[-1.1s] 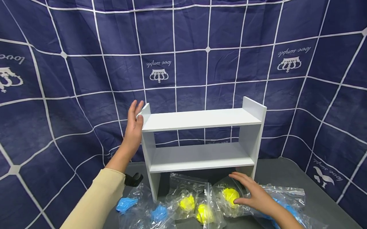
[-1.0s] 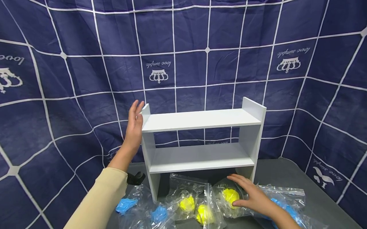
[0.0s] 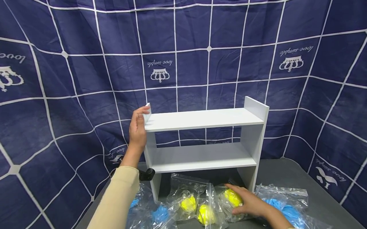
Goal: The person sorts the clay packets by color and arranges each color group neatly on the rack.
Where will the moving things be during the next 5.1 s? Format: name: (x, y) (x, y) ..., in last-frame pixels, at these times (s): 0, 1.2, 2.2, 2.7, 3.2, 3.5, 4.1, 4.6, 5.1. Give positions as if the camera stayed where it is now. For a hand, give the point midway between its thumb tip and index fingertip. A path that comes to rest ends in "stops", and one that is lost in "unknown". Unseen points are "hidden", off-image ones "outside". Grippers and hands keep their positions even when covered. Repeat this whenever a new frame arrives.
yellow clay in clear bag: (232, 198) (234, 192) (231, 167) (232, 119) (233, 107) (234, 107) (236, 106) (237, 108) (237, 110)
right hand: (227, 200) (231, 192) (232, 167) (237, 116) (236, 102) (236, 101) (239, 100) (237, 100) (240, 113)

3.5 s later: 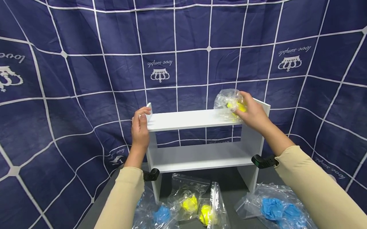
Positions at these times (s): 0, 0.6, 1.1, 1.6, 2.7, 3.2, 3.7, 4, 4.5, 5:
right hand: (237, 100) (240, 99) (237, 99) (241, 112) (212, 186) (206, 212) (205, 217) (204, 218) (203, 221) (205, 222)

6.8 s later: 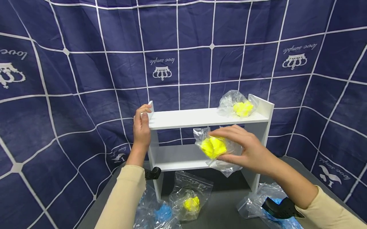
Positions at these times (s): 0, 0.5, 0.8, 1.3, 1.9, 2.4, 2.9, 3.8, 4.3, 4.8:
yellow clay in clear bag: (214, 148) (215, 116) (210, 105) (207, 105) (207, 111) stops
right hand: (212, 148) (213, 115) (208, 104) (205, 102) (206, 108) (208, 105) (213, 99) (213, 143) (201, 171) (188, 197)

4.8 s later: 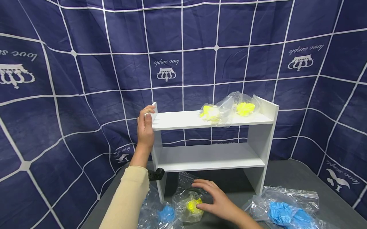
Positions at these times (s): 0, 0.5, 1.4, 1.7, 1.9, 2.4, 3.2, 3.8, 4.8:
yellow clay in clear bag: (194, 205) (195, 205) (196, 206) (196, 208) (198, 209) (200, 209) (202, 202) (196, 169) (194, 102)
right hand: (192, 198) (189, 207) (191, 212) (192, 212) (193, 213) (196, 213) (199, 205) (194, 172) (190, 103)

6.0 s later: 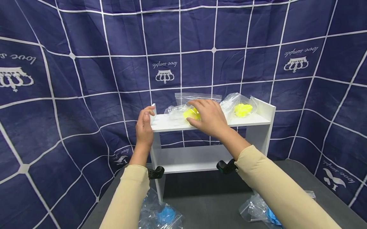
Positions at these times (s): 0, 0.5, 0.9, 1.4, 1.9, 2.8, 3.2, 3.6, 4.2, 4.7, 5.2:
blue clay in clear bag: (271, 215) (271, 215) (271, 215) (271, 215) (271, 215) (271, 215) (275, 206) (276, 207) (274, 207) (269, 201) (260, 195)
right hand: (186, 110) (192, 113) (207, 124) (237, 135) (253, 152) (276, 202) (277, 211) (276, 212) (275, 214) (273, 211) (265, 207)

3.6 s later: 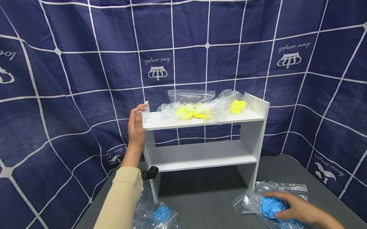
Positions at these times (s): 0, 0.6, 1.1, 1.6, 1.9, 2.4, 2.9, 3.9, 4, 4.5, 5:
blue clay in clear bag: (271, 207) (270, 208) (267, 204) (260, 201) (254, 197) (243, 168) (236, 151) (231, 148) stops
right hand: (270, 208) (269, 210) (267, 207) (259, 203) (255, 198) (246, 169) (237, 152) (232, 149) stops

